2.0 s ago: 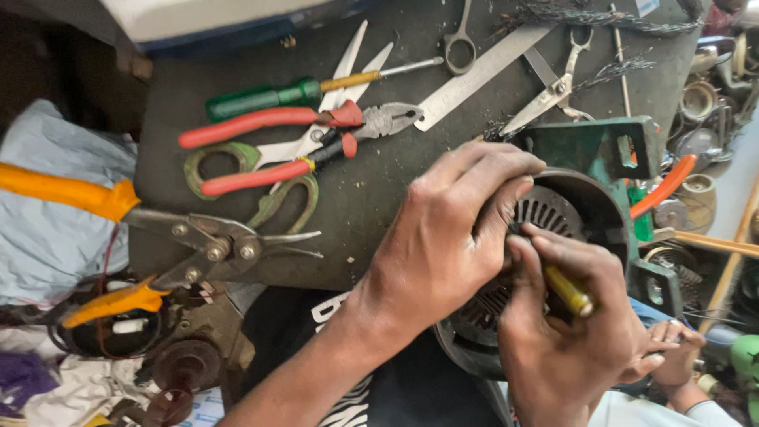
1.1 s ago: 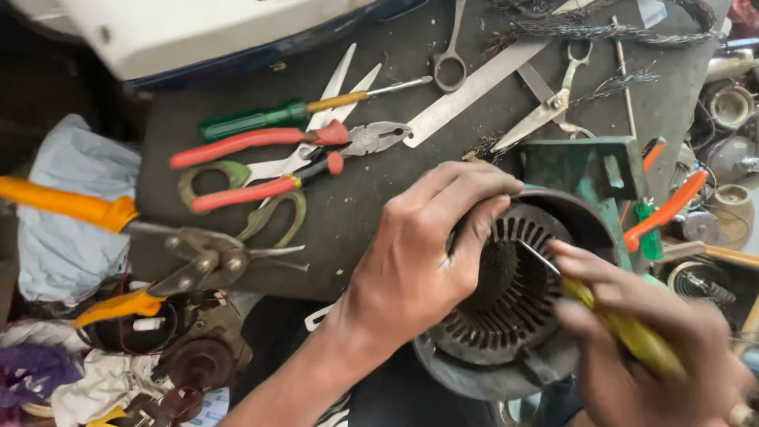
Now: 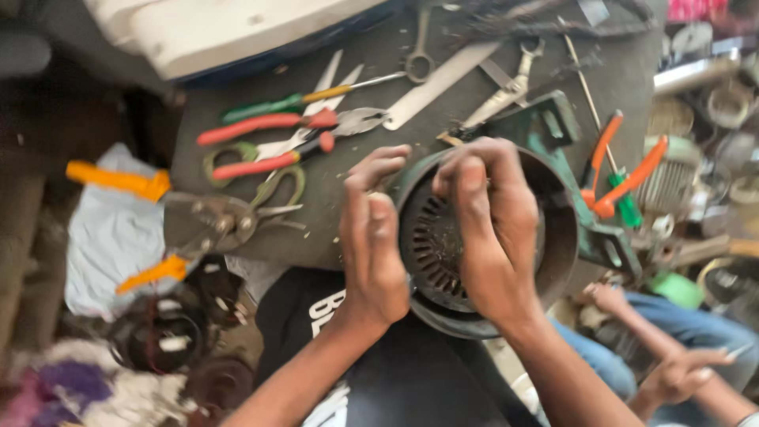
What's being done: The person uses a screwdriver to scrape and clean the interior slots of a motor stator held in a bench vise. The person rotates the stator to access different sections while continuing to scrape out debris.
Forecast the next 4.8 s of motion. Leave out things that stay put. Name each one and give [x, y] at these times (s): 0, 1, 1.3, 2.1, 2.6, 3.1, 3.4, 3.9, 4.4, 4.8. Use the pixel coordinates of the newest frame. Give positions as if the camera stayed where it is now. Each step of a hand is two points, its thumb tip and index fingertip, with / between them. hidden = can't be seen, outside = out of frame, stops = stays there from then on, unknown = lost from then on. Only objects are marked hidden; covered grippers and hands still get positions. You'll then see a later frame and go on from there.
motor stator in green housing: [480, 237] [500, 231] [488, 236] [511, 250] [494, 252] [548, 249] [534, 254] stops
left hand: [377, 200]/[396, 169] [419, 190]/[426, 184] [422, 193]/[428, 184] [398, 193]/[385, 160] [404, 193]/[399, 161] [408, 208]/[376, 145] [455, 147]/[432, 77] [507, 176]/[522, 146] [471, 190]/[459, 201] [465, 165]/[464, 157]
right hand: [463, 173]/[454, 186] [689, 127]/[611, 185] [572, 130]/[524, 200] [420, 167]/[413, 150] [436, 123]/[442, 98] [382, 162]/[406, 130] [508, 178]/[443, 73] outside/[679, 208] outside/[657, 202] [728, 230]/[646, 207]

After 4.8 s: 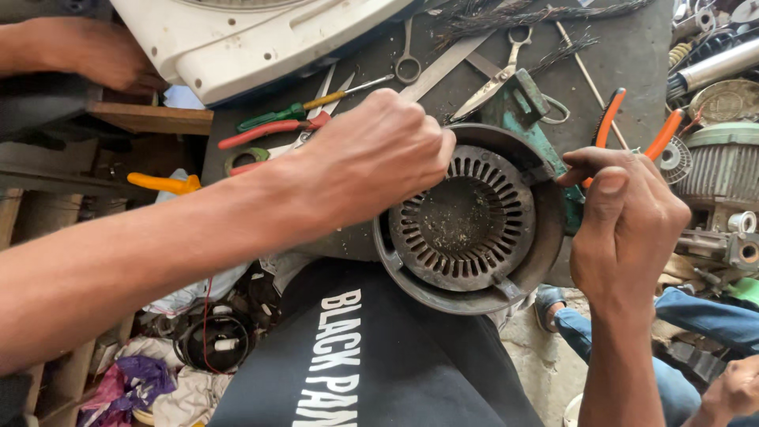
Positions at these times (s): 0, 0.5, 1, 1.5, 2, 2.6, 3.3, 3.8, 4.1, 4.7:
motor stator in green housing: [466, 217] [463, 211] [459, 209] [452, 209] [454, 211] [448, 211] [447, 206] stops
left hand: [407, 147]/[406, 140] [416, 147]/[427, 130] [429, 161]/[383, 155] [439, 145]/[425, 146] [417, 175]/[374, 127] [435, 154]/[413, 136] [423, 170]/[399, 136] [414, 162]/[404, 157] [411, 158]/[399, 153] [410, 154]/[409, 140]
right hand: [611, 159]/[572, 162] [598, 160]/[568, 159] [582, 161]/[561, 155] [577, 161]/[556, 156] [572, 166]/[550, 157] [561, 164]/[543, 156] [565, 162]/[546, 155] [560, 164]/[547, 155] [560, 165]/[547, 156] [569, 173]/[549, 160]

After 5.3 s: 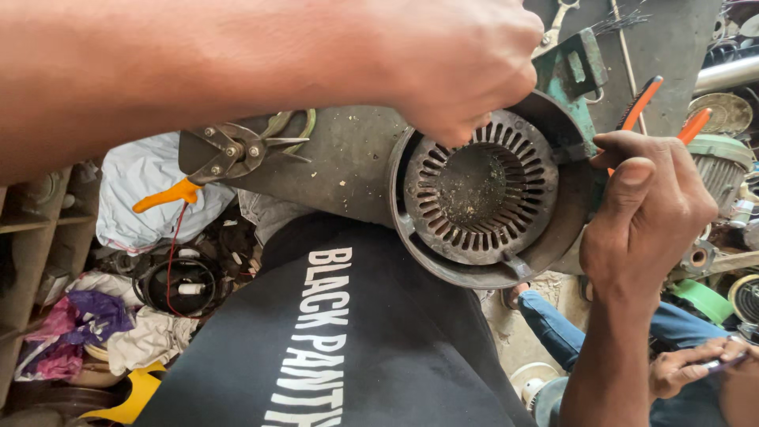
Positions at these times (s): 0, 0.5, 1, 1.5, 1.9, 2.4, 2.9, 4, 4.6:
yellow-handled screwdriver: hidden hidden hidden [455, 100] [461, 104] [469, 109] [481, 95] hidden hidden
left hand: [453, 111]/[453, 90] [380, 100]/[367, 83] [433, 105]/[412, 97] [434, 128]/[439, 94] [454, 108]/[447, 70] [443, 98]/[440, 79] [468, 115]/[472, 78] [438, 109]/[433, 99] [462, 97]/[453, 78]

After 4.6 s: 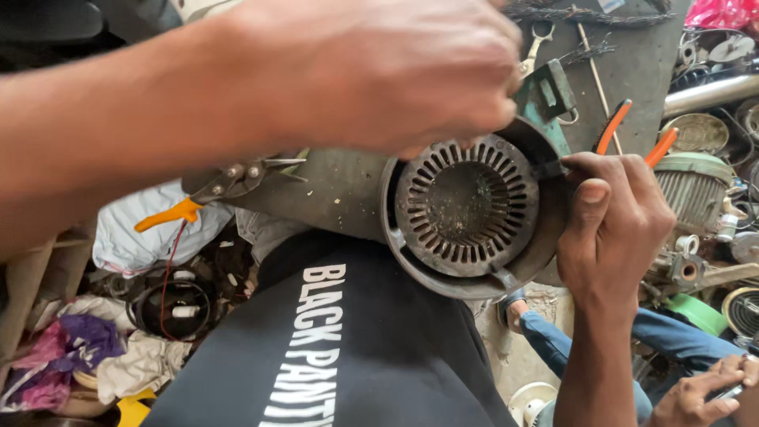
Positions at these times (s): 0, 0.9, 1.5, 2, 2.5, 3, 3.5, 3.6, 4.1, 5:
motor stator in green housing: [472, 203] [481, 203] [481, 208] [468, 205] [467, 209] [469, 203] [466, 195] [463, 193] [442, 184] [456, 175]
yellow-handled screwdriver: hidden hidden hidden hidden [414, 160] [416, 150] [543, 250] [522, 245] [480, 213] [492, 197]
left hand: [442, 129]/[433, 114] [439, 163]/[427, 155] [424, 169]/[430, 162] [440, 68]/[431, 49] [426, 168]/[416, 152] [422, 163]/[417, 136] [432, 214]/[424, 184] [411, 200]/[407, 170] [408, 225]/[415, 188] [406, 206]/[415, 207]
right hand: [592, 175]/[570, 166] [585, 176]/[571, 162] [581, 177]/[567, 168] [523, 174]/[543, 171] [431, 216]/[445, 182] [469, 214]/[477, 194] [526, 252]/[551, 223] [506, 241]/[536, 225] [464, 199]/[482, 192] [469, 189]/[484, 180]

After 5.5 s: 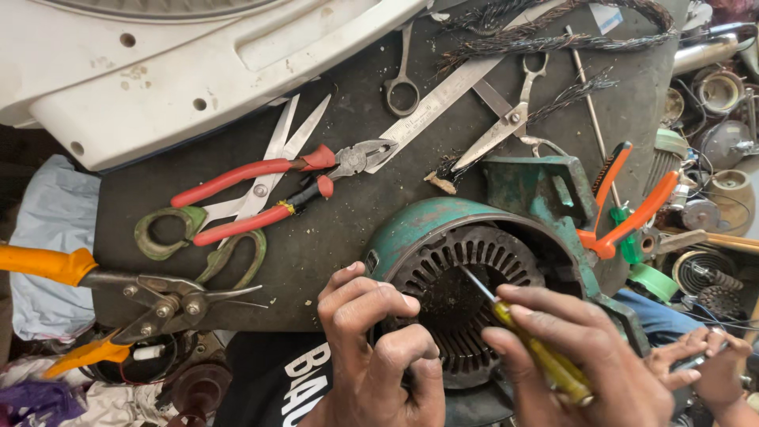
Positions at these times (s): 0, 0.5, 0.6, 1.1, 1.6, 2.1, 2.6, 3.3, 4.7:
motor stator in green housing: [477, 299] [480, 294] [483, 291] [474, 295] [470, 288] [461, 298] [481, 298] [484, 299] [486, 291]
yellow-handled screwdriver: [522, 332] [485, 341] [492, 336] [568, 343] [476, 346] [526, 341] [538, 365] [532, 361] [544, 342]
left hand: [425, 346]/[425, 345] [411, 334]/[425, 353] [411, 334]/[422, 355] [413, 340]/[418, 354] [402, 335]/[416, 361] [414, 343]/[413, 353] [416, 343]/[420, 345] [418, 349]/[411, 353] [422, 331]/[428, 314]
right hand: [496, 332]/[525, 320] [471, 315]/[491, 323] [472, 305]/[492, 313] [542, 334]/[549, 313] [464, 316]/[488, 325] [485, 314]/[489, 277] [519, 348]/[536, 341] [523, 327]/[533, 320] [519, 321]/[557, 329]

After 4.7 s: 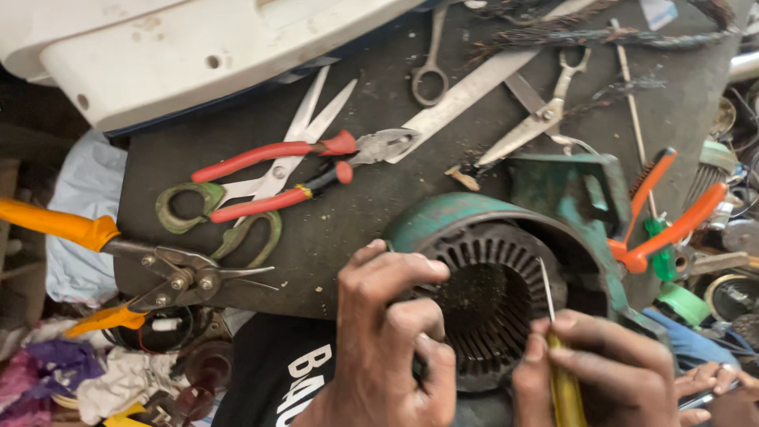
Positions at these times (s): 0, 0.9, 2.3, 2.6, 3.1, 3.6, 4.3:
motor stator in green housing: [500, 297] [458, 281] [447, 309] [454, 319] [460, 326] [469, 316] [475, 325]
yellow-handled screwdriver: [557, 356] [474, 287] [471, 354] [472, 363] [517, 357] [447, 292] [511, 354]
left hand: [429, 333]/[437, 315] [424, 332]/[415, 335] [410, 333]/[401, 342] [407, 341]/[400, 346] [407, 340]/[403, 347] [413, 335]/[407, 344] [415, 343]/[410, 348]
right hand: [532, 332]/[573, 344] [473, 364]/[458, 321] [442, 327]/[460, 294] [453, 349]/[467, 304] [487, 314]/[494, 295] [436, 331]/[446, 284] [486, 324]/[492, 301]

